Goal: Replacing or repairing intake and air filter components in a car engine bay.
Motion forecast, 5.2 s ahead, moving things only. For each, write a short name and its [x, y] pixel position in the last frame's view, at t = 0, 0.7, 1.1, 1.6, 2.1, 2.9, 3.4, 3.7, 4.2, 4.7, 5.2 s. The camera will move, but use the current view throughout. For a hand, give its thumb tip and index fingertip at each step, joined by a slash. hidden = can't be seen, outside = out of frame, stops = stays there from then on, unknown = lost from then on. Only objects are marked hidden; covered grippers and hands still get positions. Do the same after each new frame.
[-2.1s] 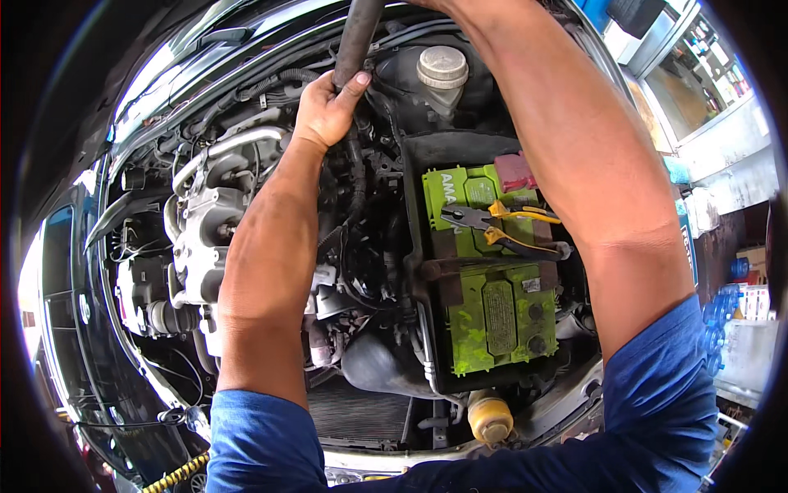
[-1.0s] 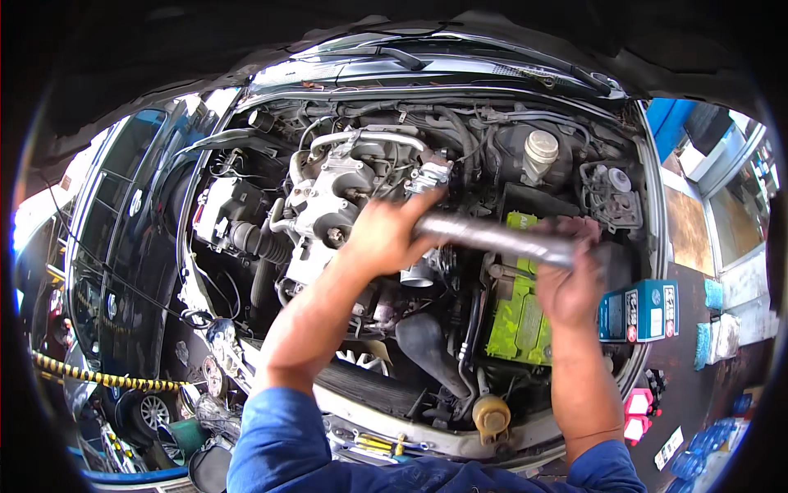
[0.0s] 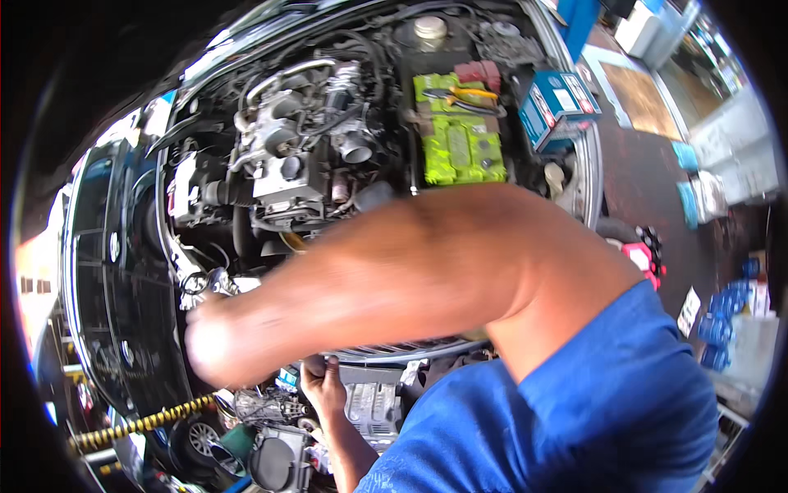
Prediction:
metal pipe: [313, 365] [347, 302] [312, 254] [321, 255] [323, 253] [322, 241] [324, 241] [322, 243] [322, 240] [323, 240] [323, 246]
black rubber intake hose: [376, 197] [376, 197] [376, 197] [376, 197] [376, 197] [402, 220] [394, 221] [395, 223] [402, 214] [391, 215] [385, 174]
left hand: [335, 352]/[330, 355] [304, 309]/[298, 293] [280, 265]/[267, 251] [291, 269]/[280, 255] [287, 264]/[275, 251] stops
right hand: [305, 328]/[292, 314] [411, 298]/[402, 281] [411, 242]/[415, 228] [355, 144]/[363, 130] [357, 165]/[367, 146] [371, 202]/[387, 187] [376, 211]/[388, 193] [376, 213]/[384, 189] [361, 210]/[385, 189] [367, 213]/[373, 187] [380, 182]/[399, 135]

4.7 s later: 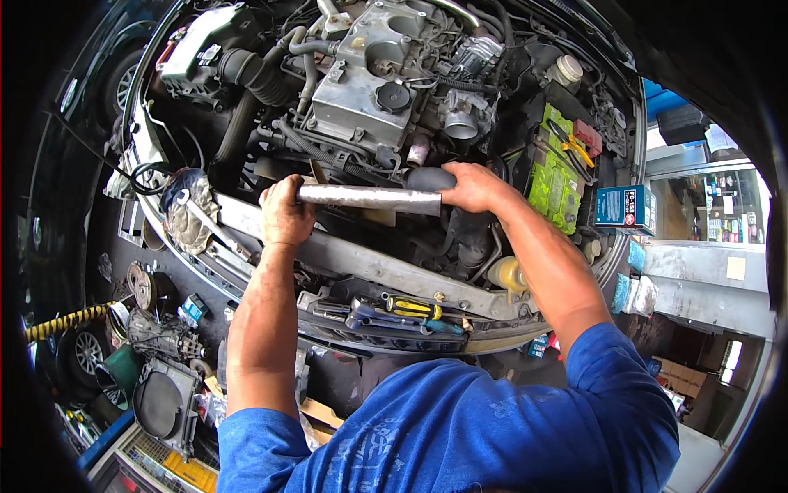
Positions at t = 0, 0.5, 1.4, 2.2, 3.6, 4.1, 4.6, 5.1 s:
metal pipe: [363, 197] [363, 207] [345, 239] [303, 254] [409, 281] [412, 262] [423, 278] [410, 293]
black rubber intake hose: [458, 212] [479, 172] [481, 193] [474, 210] [468, 196] stops
left hand: [304, 200]/[299, 177] [302, 204]/[298, 181] [297, 212]/[293, 193] [283, 217]/[269, 200] [372, 280]/[380, 261] [317, 294]/[300, 263] [284, 350]/[268, 337] [192, 218]/[187, 211]
right hand: [437, 197]/[445, 172] [471, 177]/[512, 145] [476, 205]/[493, 170] [466, 237]/[493, 184] [453, 321]/[455, 294] [451, 304]/[452, 276] [460, 312]/[466, 284] [256, 268]/[258, 245]

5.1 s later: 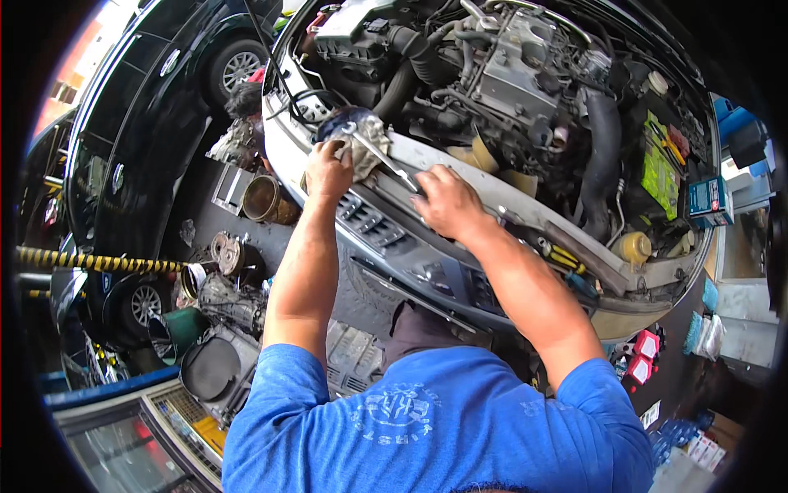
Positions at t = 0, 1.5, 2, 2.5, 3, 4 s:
black rubber intake hose: [602, 160] [591, 137] [586, 140] [584, 143] [574, 144] [576, 156]
dirty blue and beige rag: [353, 139] [390, 110] [504, 73] [573, 108] [560, 117] [554, 95]
long chrome wrench: [382, 157] [524, 218] stops
left hand: [348, 151]/[341, 145] [349, 81]/[376, 71] [490, 40]/[510, 49] [572, 96]/[568, 105] [584, 131]/[575, 134] [551, 110]/[560, 97]
right hand: [417, 198]/[423, 178] [578, 133]/[609, 139] [575, 149]/[601, 146] [574, 154]/[601, 147] [563, 154]/[587, 144] [569, 173]/[593, 156]

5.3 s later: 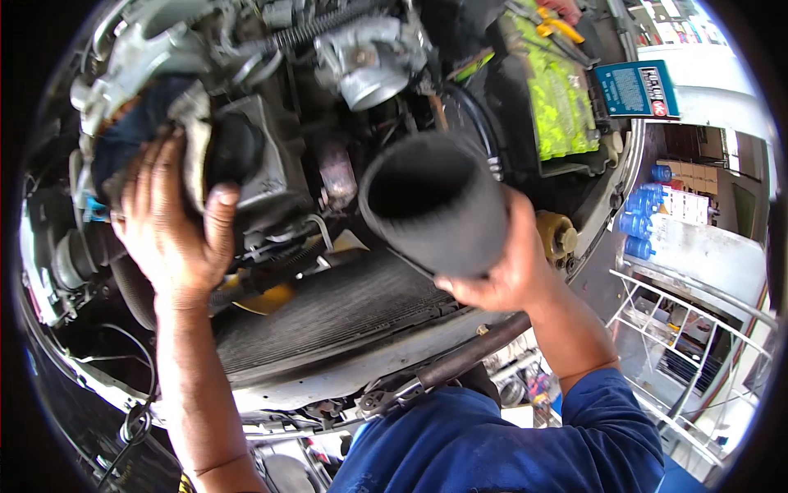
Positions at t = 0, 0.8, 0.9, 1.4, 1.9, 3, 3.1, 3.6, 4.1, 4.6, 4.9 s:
black rubber intake hose: [443, 212] [409, 150] [417, 141] [410, 146] [417, 140] [398, 100] [401, 99] [407, 123] [420, 148] [373, 134] [399, 136]
dirty blue and beige rag: [158, 138] [153, 164] [150, 170] stops
left hand: [232, 177]/[176, 128] [253, 226]/[177, 186] [378, 322]/[366, 271] [422, 362]/[443, 328] [428, 354]/[428, 313] [421, 100]/[345, 106] [427, 101]/[349, 106] [428, 114]/[331, 113] [408, 111]/[386, 103] [330, 107]/[367, 96] [334, 102]/[407, 89]
right hand: [440, 285]/[481, 188] [398, 202]/[450, 135] [404, 203]/[452, 141] [420, 143]/[452, 102] [425, 111]/[449, 120] [395, 175]/[420, 99] [406, 174]/[430, 96] [442, 107]/[428, 127] [442, 100]/[421, 126] [391, 188]/[437, 141] [405, 213]/[450, 150]

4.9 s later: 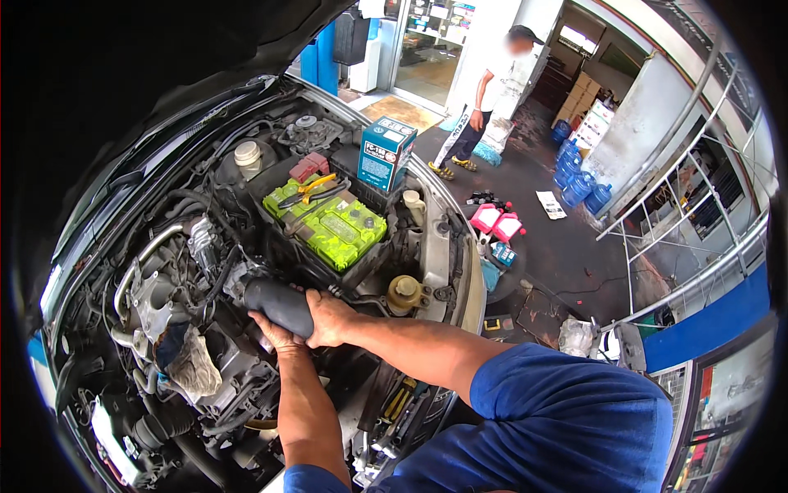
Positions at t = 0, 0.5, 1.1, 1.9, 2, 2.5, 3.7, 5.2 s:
black rubber intake hose: [286, 309] [296, 309] [303, 310] [287, 308] [285, 313] [295, 306] stops
left hand: [248, 312]/[279, 284] [261, 298]/[285, 292] [262, 305]/[281, 305] [282, 315]/[278, 318] [278, 318]/[274, 323] [274, 304]/[283, 306] [262, 298]/[285, 282] [257, 309]/[287, 285]
right hand: [313, 343]/[315, 298] [290, 302]/[310, 290] [285, 289]/[299, 291] [299, 302]/[304, 303] [295, 306]/[299, 307] [294, 293]/[301, 305] [310, 334]/[304, 287] [313, 339]/[301, 281]

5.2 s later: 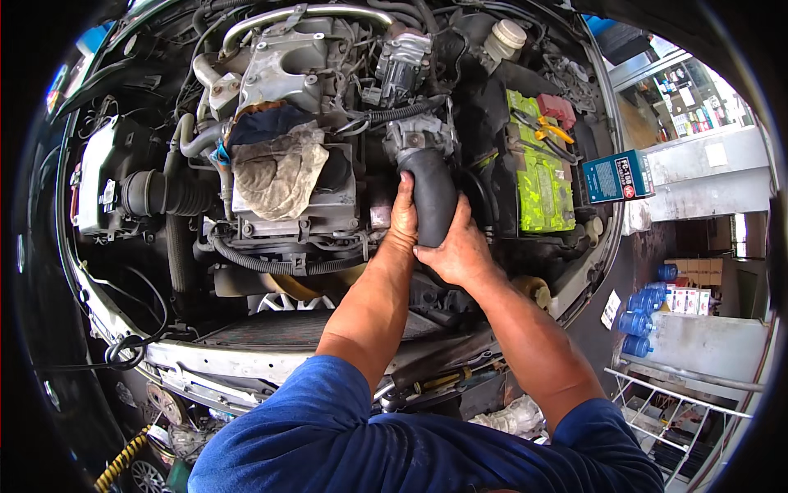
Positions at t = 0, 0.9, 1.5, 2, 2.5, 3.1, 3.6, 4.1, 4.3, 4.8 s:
black rubber intake hose: [432, 200] [428, 187] [416, 214] [416, 210] [374, 185] [367, 191] [349, 193] [325, 184] [350, 189] [370, 195]
left hand: [396, 171]/[440, 176] [440, 191]/[434, 193] [397, 192]/[421, 196] [405, 187]/[397, 193] [403, 213]/[377, 203] [392, 202]/[362, 203] [373, 206]/[320, 200] [347, 191]/[313, 182] [364, 200]/[328, 186] [387, 204]/[337, 191]
right hand: [420, 250]/[464, 191] [433, 242]/[460, 178] [498, 233]/[503, 193] [555, 261]/[561, 255] [542, 260]/[546, 252] [547, 249]/[553, 240] [548, 252]/[557, 243] stops

